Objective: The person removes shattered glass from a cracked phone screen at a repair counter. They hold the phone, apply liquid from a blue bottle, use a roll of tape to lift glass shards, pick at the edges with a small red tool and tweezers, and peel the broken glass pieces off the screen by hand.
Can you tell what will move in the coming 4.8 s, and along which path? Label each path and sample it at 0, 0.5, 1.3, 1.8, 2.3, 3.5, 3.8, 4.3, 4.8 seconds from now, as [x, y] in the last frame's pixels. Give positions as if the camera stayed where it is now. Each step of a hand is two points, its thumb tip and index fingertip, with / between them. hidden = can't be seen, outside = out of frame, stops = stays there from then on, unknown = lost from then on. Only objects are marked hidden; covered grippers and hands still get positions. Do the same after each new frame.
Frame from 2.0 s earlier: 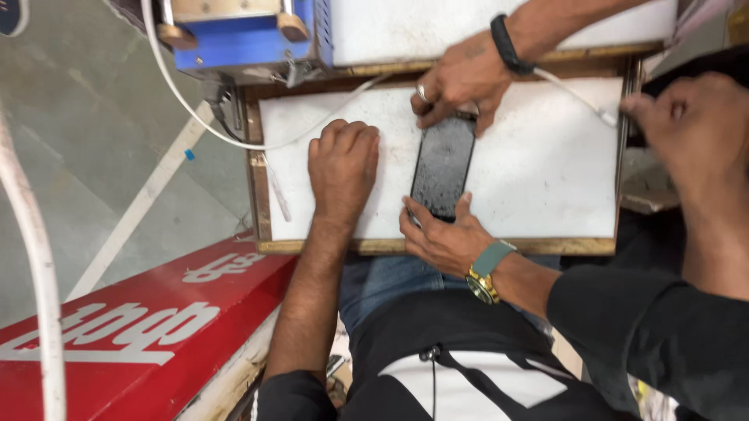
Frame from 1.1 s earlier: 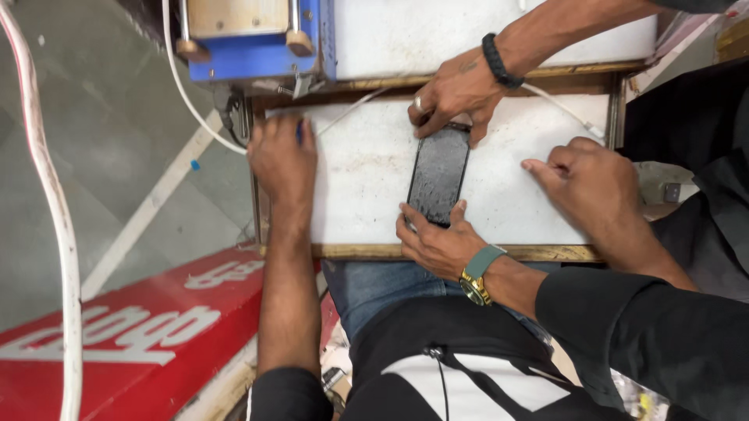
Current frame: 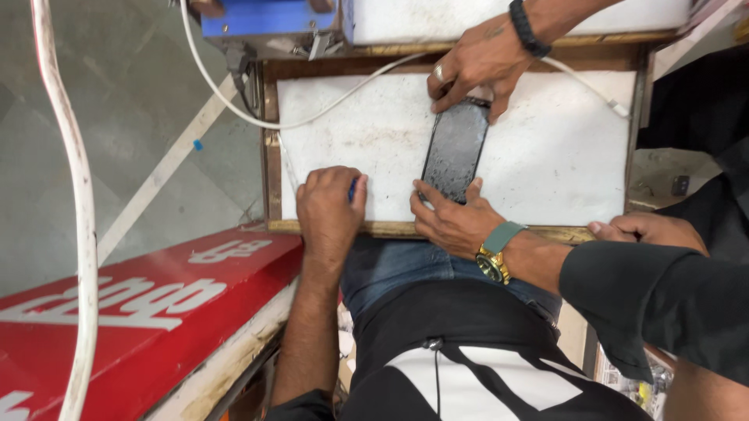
blue spool with yellow label: [352, 189] [358, 196] [321, 117] [316, 123] [340, 118] [312, 177] [297, 207] [299, 247] [317, 249]
left hand: [357, 182]/[350, 179] [367, 189]/[357, 188] [332, 99]/[325, 99] [327, 108]/[315, 108] [349, 105]/[341, 103] [325, 165]/[317, 163] [311, 192]/[303, 190] [309, 226]/[302, 227] [324, 237]/[315, 239]
right hand: [436, 234]/[426, 208] [439, 238]/[427, 213] [433, 227]/[419, 206] [432, 232]/[416, 212] [431, 230]/[415, 208] [479, 202]/[416, 201] [468, 186]/[417, 199] [481, 195]/[421, 202] [475, 202]/[430, 208]

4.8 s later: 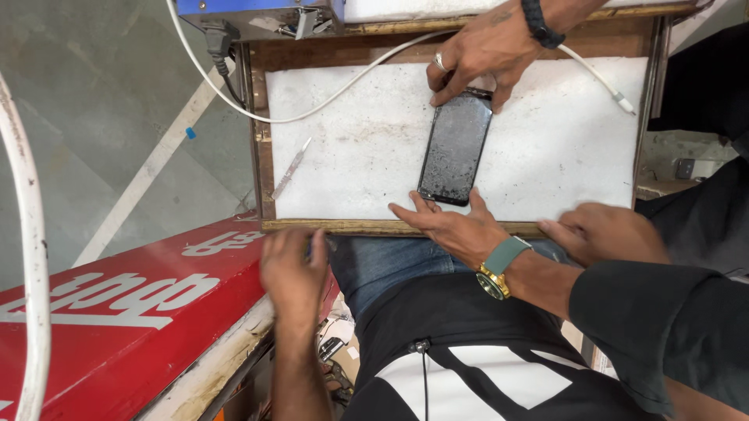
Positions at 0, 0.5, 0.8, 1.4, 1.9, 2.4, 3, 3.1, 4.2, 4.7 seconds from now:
blue spool with yellow label: [313, 241] [331, 242] [342, 243] [316, 283] [340, 268] [344, 277] [349, 286] [359, 279] [469, 199] [440, 147]
left hand: [320, 229]/[311, 230] [330, 234]/[322, 232] [356, 234]/[345, 231] [331, 275]/[322, 273] [354, 259]/[348, 253] [345, 327]/[345, 326] [366, 290]/[359, 283] [350, 271]/[342, 265] [473, 252]/[482, 160] [449, 172]/[423, 121]
right hand: [475, 189]/[429, 197] [477, 228]/[443, 217] [458, 224]/[467, 221] [450, 228]/[464, 216] [438, 256]/[447, 250] [434, 255]/[438, 250] [459, 232]/[443, 228] [569, 266]/[569, 251] [489, 198]/[448, 178] [461, 205]/[442, 190]

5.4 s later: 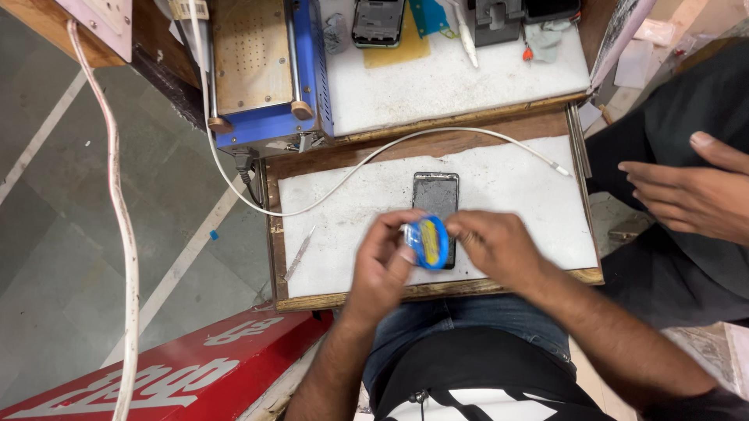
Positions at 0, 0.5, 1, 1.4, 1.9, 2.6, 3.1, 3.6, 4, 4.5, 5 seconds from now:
black phone with cracked screen: [435, 215] [435, 215] [435, 215] [435, 215] [435, 215] [435, 215] [435, 215] [435, 215] [435, 215] [432, 219] [424, 227]
blue spool with yellow label: [427, 242] [416, 230] [407, 210] [431, 239] [421, 185] hidden hidden hidden hidden hidden hidden
left hand: [413, 248]/[417, 216] [406, 239]/[402, 209] [408, 228]/[393, 201] [415, 247]/[416, 218] [422, 197]/[410, 169] outside outside outside [392, 113]/[386, 100] [420, 255]/[397, 226] [418, 267]/[404, 212]
right hand: [446, 227]/[442, 225] [454, 244]/[453, 242] [430, 262]/[431, 257] [443, 219]/[449, 226] [443, 226]/[444, 237] [496, 215]/[497, 217] [502, 226]/[505, 230] [508, 225]/[507, 228] [492, 217]/[493, 213] [471, 230]/[424, 187] [467, 240]/[430, 180]

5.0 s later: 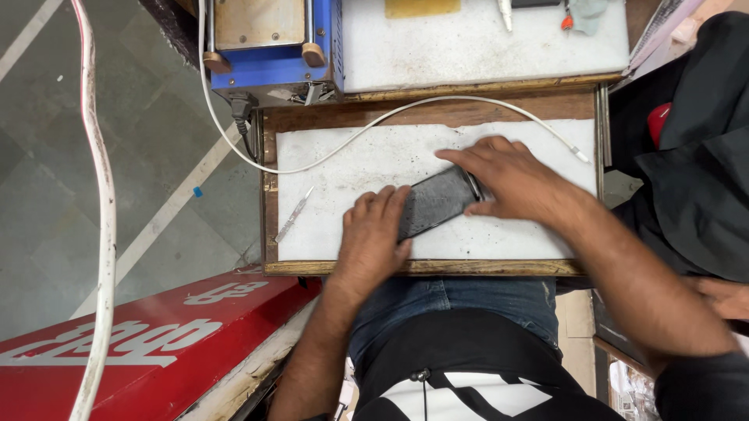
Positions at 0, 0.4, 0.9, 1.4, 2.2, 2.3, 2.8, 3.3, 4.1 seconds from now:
left hand: [414, 244]/[406, 185] [429, 202]/[429, 175] [429, 191]/[430, 179] [429, 192]/[430, 189] [414, 175]/[418, 174] [397, 166]/[400, 162] [381, 193]/[383, 177] [398, 210]/[393, 196] [398, 209]/[392, 196]
right hand: [467, 221]/[436, 154] [463, 231]/[450, 171] [460, 231]/[449, 175] [463, 233]/[451, 176] [463, 233]/[452, 175] [463, 233]/[451, 176] [461, 233]/[450, 177] [457, 234]/[446, 183] [458, 233]/[446, 181]

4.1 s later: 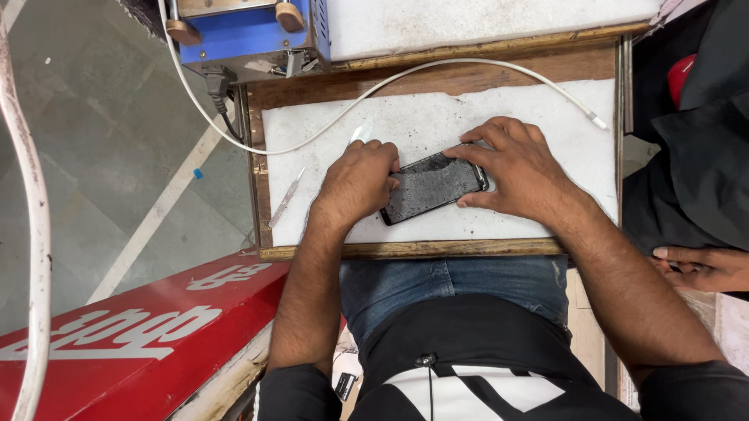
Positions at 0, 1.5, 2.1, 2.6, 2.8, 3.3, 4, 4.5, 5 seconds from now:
thin black-edged glass shard: hidden hidden hidden hidden [366, 147] [347, 152] stops
left hand: [398, 188]/[392, 174] [398, 187]/[391, 174] [392, 182]/[399, 173] [369, 156]/[375, 150] [368, 150]/[372, 141] [353, 135]/[354, 122] [434, 191]/[422, 174] [426, 195]/[430, 185] [436, 198]/[436, 196]
right hand: [462, 211]/[449, 156] [464, 213]/[450, 155] [466, 212]/[452, 155] [467, 211]/[453, 154] [466, 210]/[453, 153] [464, 169]/[452, 155] [477, 158]/[450, 157] [464, 171]/[450, 158] [467, 173]/[454, 160]

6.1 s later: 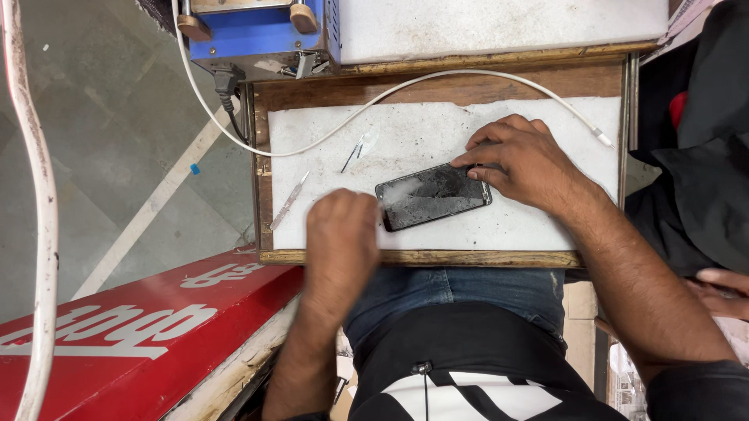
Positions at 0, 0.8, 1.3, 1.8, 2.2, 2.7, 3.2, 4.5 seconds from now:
black phone with cracked screen: [434, 195] [438, 191] [438, 191] [437, 191] [435, 191] [435, 192] [449, 176] [478, 191]
left hand: [375, 211]/[373, 205] [382, 199]/[363, 165] [405, 226]/[381, 174] [408, 234]/[379, 198] [406, 232]/[379, 193] [414, 226]/[384, 168] [407, 140]/[383, 96] [425, 115]/[434, 92]
right hand: [471, 182]/[457, 167] [477, 179]/[475, 143] [432, 231]/[420, 176] [432, 230]/[422, 177] [430, 228]/[421, 177] [430, 227]/[415, 167] [443, 205]/[439, 126] [486, 166]/[446, 135]

